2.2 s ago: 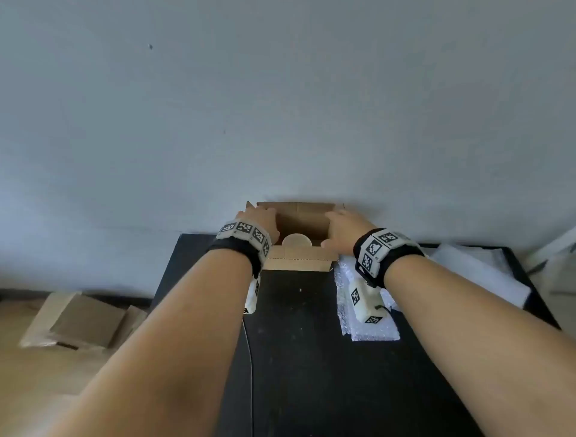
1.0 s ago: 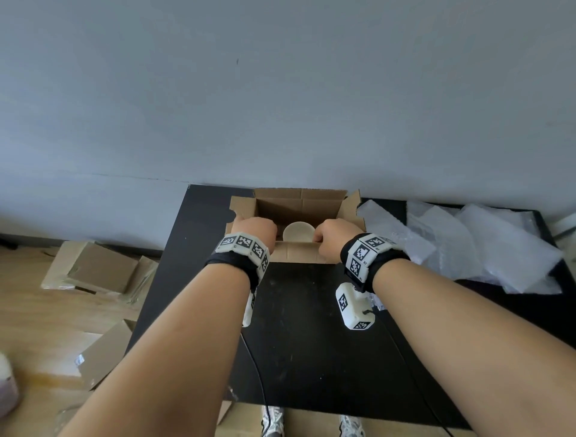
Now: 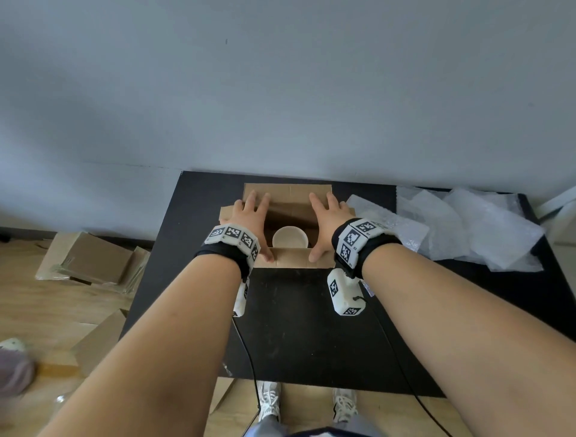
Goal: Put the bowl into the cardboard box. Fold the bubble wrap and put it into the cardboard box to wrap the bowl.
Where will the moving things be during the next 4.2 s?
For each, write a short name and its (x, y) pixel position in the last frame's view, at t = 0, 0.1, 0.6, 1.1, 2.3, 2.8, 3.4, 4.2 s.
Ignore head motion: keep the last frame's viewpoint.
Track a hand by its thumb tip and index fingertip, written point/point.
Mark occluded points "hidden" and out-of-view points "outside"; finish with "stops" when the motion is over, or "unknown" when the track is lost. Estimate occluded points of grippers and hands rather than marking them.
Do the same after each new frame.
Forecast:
open cardboard box: (288, 226) (288, 231) (289, 234) (302, 229) (291, 231) stops
bubble wrap sheet: (389, 223) (389, 223) (389, 223) (376, 223) (395, 211) (403, 159) (298, 202) (290, 233)
left hand: (271, 262)/(267, 196) (272, 260)/(268, 197) (270, 257)/(268, 201) (291, 230)/(293, 205) (378, 199)/(386, 175) (367, 150)/(365, 145) (254, 195)/(260, 187) (263, 228)/(262, 225)
right hand: (314, 261)/(312, 195) (314, 263)/(311, 198) (313, 258)/(309, 204) (363, 222)/(370, 207) (449, 192)/(440, 192) (488, 133)/(483, 134) (334, 202)/(330, 184) (319, 230)/(317, 233)

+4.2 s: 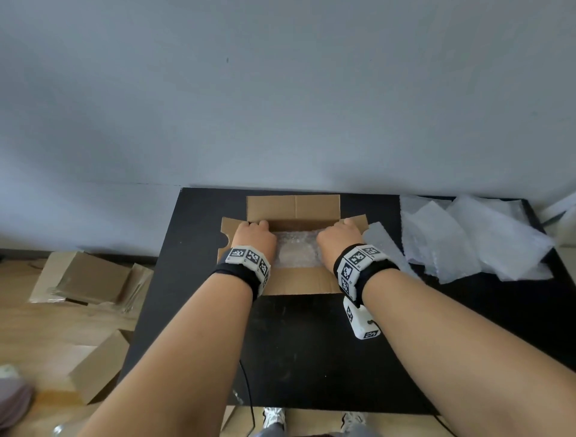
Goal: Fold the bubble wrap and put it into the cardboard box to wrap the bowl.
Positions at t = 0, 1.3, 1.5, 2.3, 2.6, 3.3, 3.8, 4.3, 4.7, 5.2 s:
bubble wrap sheet: (296, 250) (299, 255) (314, 254) (305, 258) (305, 258) (305, 258) (305, 258) hidden hidden hidden
bubble wrap sheet: (385, 243) (385, 243) (385, 243) (385, 243) (384, 264) (409, 280) (456, 222) (375, 202) (304, 234) (297, 249)
left hand: (270, 247)/(268, 243) (276, 256)/(277, 244) (285, 239)/(291, 233) (404, 274)/(411, 264) (387, 303)/(390, 287) (403, 275)/(415, 256) (416, 204)/(419, 184) (332, 182)/(310, 164) (257, 227)/(255, 215) (263, 251)/(261, 241)
right hand: (328, 247)/(325, 249) (314, 250)/(310, 244) (338, 234)/(328, 233) (454, 284)/(442, 277) (436, 291)/(430, 290) (441, 282)/(437, 276) (514, 215)/(510, 214) (432, 186)/(428, 188) (346, 231)/(328, 214) (331, 248)/(326, 240)

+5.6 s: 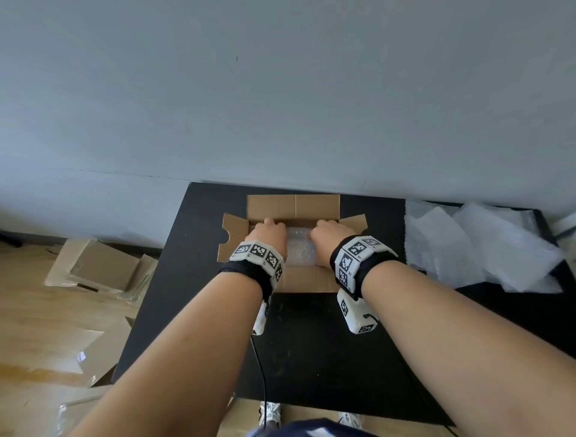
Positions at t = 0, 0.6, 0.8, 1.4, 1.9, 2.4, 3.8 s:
bubble wrap sheet: (443, 245) (443, 245) (443, 245) (443, 245) (443, 245) (446, 246) (384, 199)
left hand: (273, 252)/(276, 234) (276, 255)/(278, 237) (276, 256)/(278, 238) (304, 216)/(314, 206) (404, 211)/(406, 199) (428, 252)/(418, 229) (369, 193)/(354, 175)
right hand: (319, 254)/(314, 241) (317, 252)/(309, 239) (317, 251)/(311, 241) (374, 226)/(374, 215) (467, 230)/(459, 212) (470, 246)/(468, 238) (400, 182)/(417, 178)

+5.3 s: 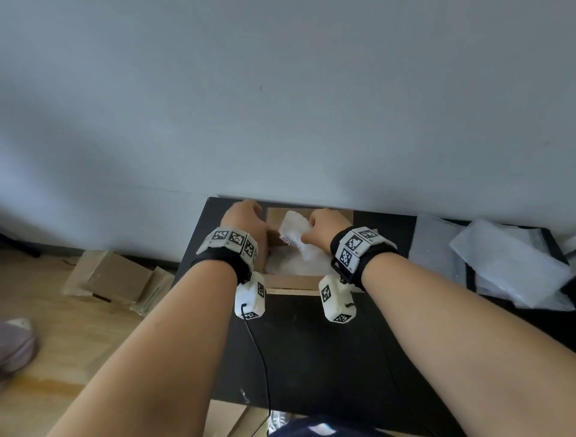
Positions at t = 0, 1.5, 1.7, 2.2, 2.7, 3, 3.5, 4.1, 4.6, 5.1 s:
open cardboard box: (295, 252) (311, 251) (310, 248) (314, 253) stops
bubble wrap sheet: (298, 232) (275, 257) (275, 258) (277, 259) (279, 261) (279, 261) (279, 261) (279, 261) (279, 261) hidden
bubble wrap sheet: (511, 261) (511, 261) (511, 261) (511, 261) (511, 261) (470, 256) (461, 259) (443, 203) (413, 198) (387, 225)
left hand: (262, 225)/(259, 211) (252, 244)/(244, 247) (249, 243)/(242, 240) (307, 209)/(309, 197) (433, 228)/(431, 215) (468, 246)/(468, 234) (466, 256)/(464, 243) (474, 212)/(453, 204) (430, 206)/(435, 202) (383, 205)/(396, 202)
right hand: (304, 237)/(308, 234) (276, 258)/(278, 261) (282, 258)/(281, 251) (366, 229)/(361, 220) (503, 253)/(494, 235) (543, 264)/(531, 248) (540, 265)/(535, 262) (522, 225)/(526, 225) (493, 209)/(479, 195) (439, 210)/(432, 196)

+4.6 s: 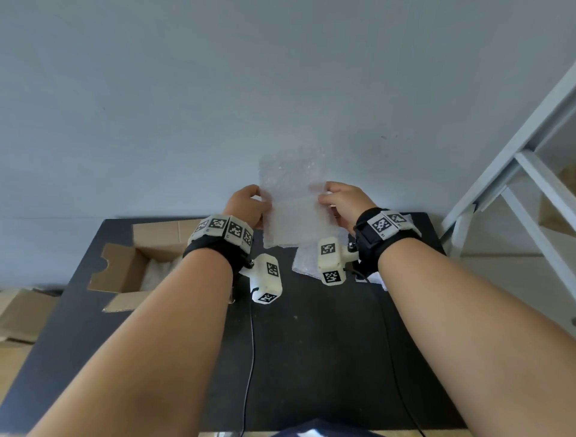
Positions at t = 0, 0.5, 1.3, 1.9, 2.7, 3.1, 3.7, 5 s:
open cardboard box: (148, 264) (148, 264) (148, 264) (148, 264) (166, 265) (172, 262) (177, 264) (159, 265)
bubble wrap sheet: (293, 198) (268, 227) (219, 214) (211, 235) (211, 253) (208, 261) hidden (209, 267)
left hand: (269, 205)/(271, 201) (222, 209)/(230, 205) (174, 217)/(179, 221) (168, 236)/(172, 227) (153, 264)/(163, 245) (155, 274)/(162, 255) (156, 273)/(162, 250) (257, 237)/(263, 217)
right hand: (322, 202)/(310, 190) (265, 209)/(254, 196) (218, 216)/(184, 204) (182, 229)/(193, 215) (200, 268)/(201, 242) (200, 272)/(204, 258) (204, 269)/(204, 265) (316, 242)/(309, 229)

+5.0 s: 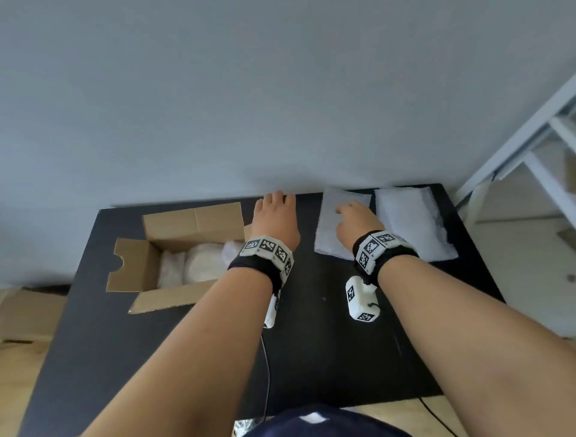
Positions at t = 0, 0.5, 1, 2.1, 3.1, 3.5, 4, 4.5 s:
bubble wrap sheet: (337, 223) (343, 222) (339, 235) (341, 208) (333, 188) (308, 169) (214, 200) (197, 247)
left hand: (285, 221)/(288, 199) (324, 251)/(324, 241) (323, 265)/(326, 259) (304, 206)/(293, 185) (287, 167)/(290, 167) (265, 151)/(245, 144) (146, 197)/(164, 188) (143, 260)/(152, 245)
right hand: (346, 222)/(335, 209) (365, 239)/(365, 229) (356, 247)/(361, 243) (385, 203)/(385, 206) (380, 169)/(378, 174) (362, 138)/(369, 149) (250, 188)/(237, 161) (233, 245)/(213, 228)

